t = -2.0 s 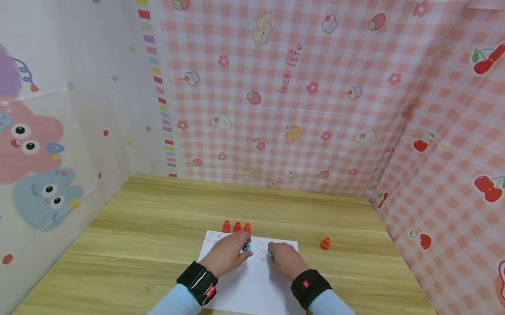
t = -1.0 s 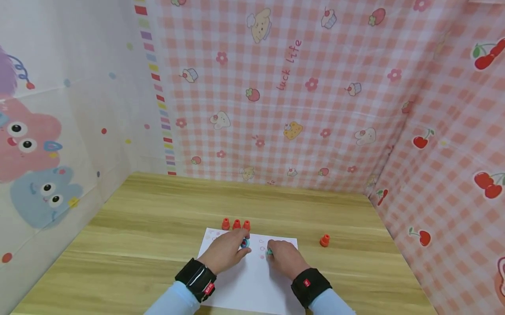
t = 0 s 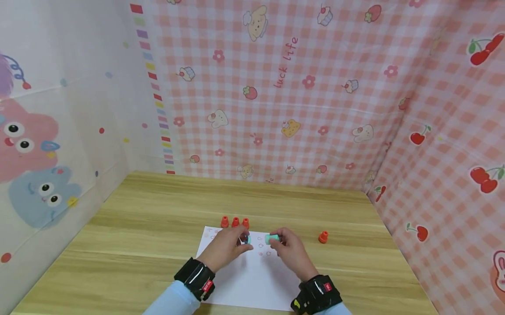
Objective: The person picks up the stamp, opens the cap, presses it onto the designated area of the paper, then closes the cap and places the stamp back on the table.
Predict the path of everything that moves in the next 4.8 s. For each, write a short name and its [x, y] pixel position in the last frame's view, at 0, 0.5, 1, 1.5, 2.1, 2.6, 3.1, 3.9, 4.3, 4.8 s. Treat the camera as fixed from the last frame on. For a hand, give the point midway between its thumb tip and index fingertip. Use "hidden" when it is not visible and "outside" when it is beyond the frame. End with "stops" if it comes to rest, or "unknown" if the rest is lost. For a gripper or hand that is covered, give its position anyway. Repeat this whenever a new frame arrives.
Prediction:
teal stamp: [271, 238] [268, 239] [263, 239] [263, 239] [263, 238] [276, 237] [301, 236] [342, 232] [342, 238] [342, 239]
teal stamp cap: [249, 239] [255, 238] [257, 240] [256, 238] [257, 238] [271, 240] hidden hidden hidden hidden
left hand: [250, 239] [256, 237] [258, 239] [258, 237] [257, 239] [243, 244] [233, 250] [232, 252] stops
right hand: [267, 233] [264, 234] [260, 234] [259, 233] [259, 233] [272, 231] [295, 231] [335, 230] [338, 235] [339, 236]

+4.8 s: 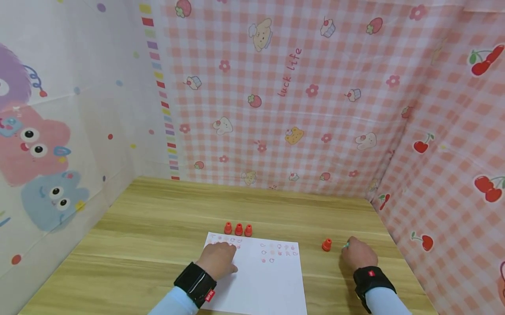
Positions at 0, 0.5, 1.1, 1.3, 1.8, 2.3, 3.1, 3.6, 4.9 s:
red stamp: [249, 231] [249, 231] [249, 231] [249, 231] [249, 231] [249, 231] [249, 231] [248, 229] [277, 227]
right hand: [342, 243] [344, 239] [330, 228] [321, 225] [296, 221] [270, 225] [250, 225] [246, 226] [272, 225]

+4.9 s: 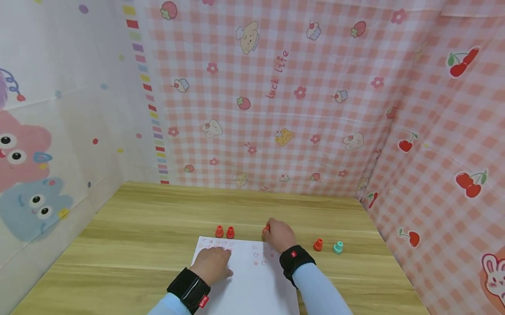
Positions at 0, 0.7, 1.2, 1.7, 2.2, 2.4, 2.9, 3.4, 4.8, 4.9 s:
red stamp: [267, 228] [276, 234] [278, 237] [272, 243] [259, 249] [255, 252] [252, 254] [252, 257] [268, 245] [269, 244]
red stamp cap: hidden hidden [273, 238] [268, 244] [254, 250] [250, 253] [248, 255] [248, 258] [245, 255] [244, 253]
left hand: [229, 262] [231, 261] [234, 259] [241, 255] [247, 249] [248, 249] [249, 255] [248, 260] [247, 257] [247, 255]
right hand: [264, 227] [273, 231] [275, 233] [270, 238] [256, 244] [253, 247] [250, 248] [250, 252] [264, 240] [266, 239]

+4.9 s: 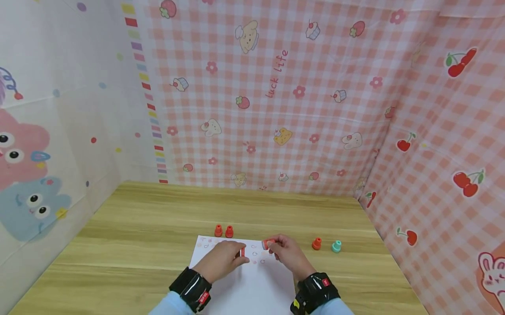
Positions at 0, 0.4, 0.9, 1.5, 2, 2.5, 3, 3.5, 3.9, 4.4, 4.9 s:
red stamp: [268, 243] [273, 246] [274, 254] [272, 258] stops
right hand: [265, 238] [269, 240] [270, 251] [269, 255] stops

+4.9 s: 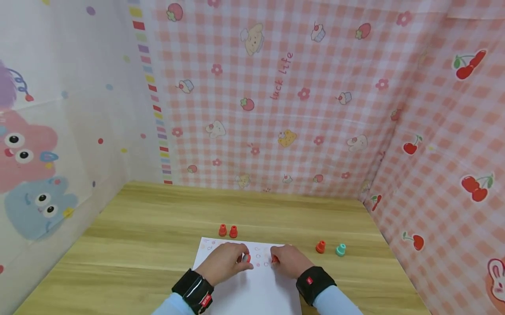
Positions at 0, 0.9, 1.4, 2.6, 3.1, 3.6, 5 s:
red stamp: [275, 260] [274, 259] [284, 246] [264, 253] [262, 253] [260, 253] [308, 247]
left hand: [249, 258] [249, 258] [249, 256] [256, 254] [259, 255] [259, 255] [234, 266]
right hand: [271, 257] [271, 257] [277, 245] [260, 248] [257, 248] [258, 248] [301, 243]

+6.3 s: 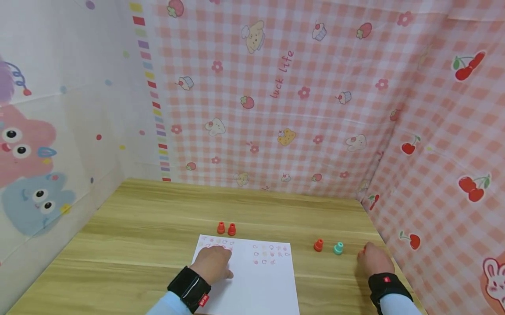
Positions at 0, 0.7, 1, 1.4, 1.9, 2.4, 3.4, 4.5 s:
right hand: [358, 248] [357, 246] [358, 244] [354, 237] [329, 222] [298, 220] [253, 226] [231, 224]

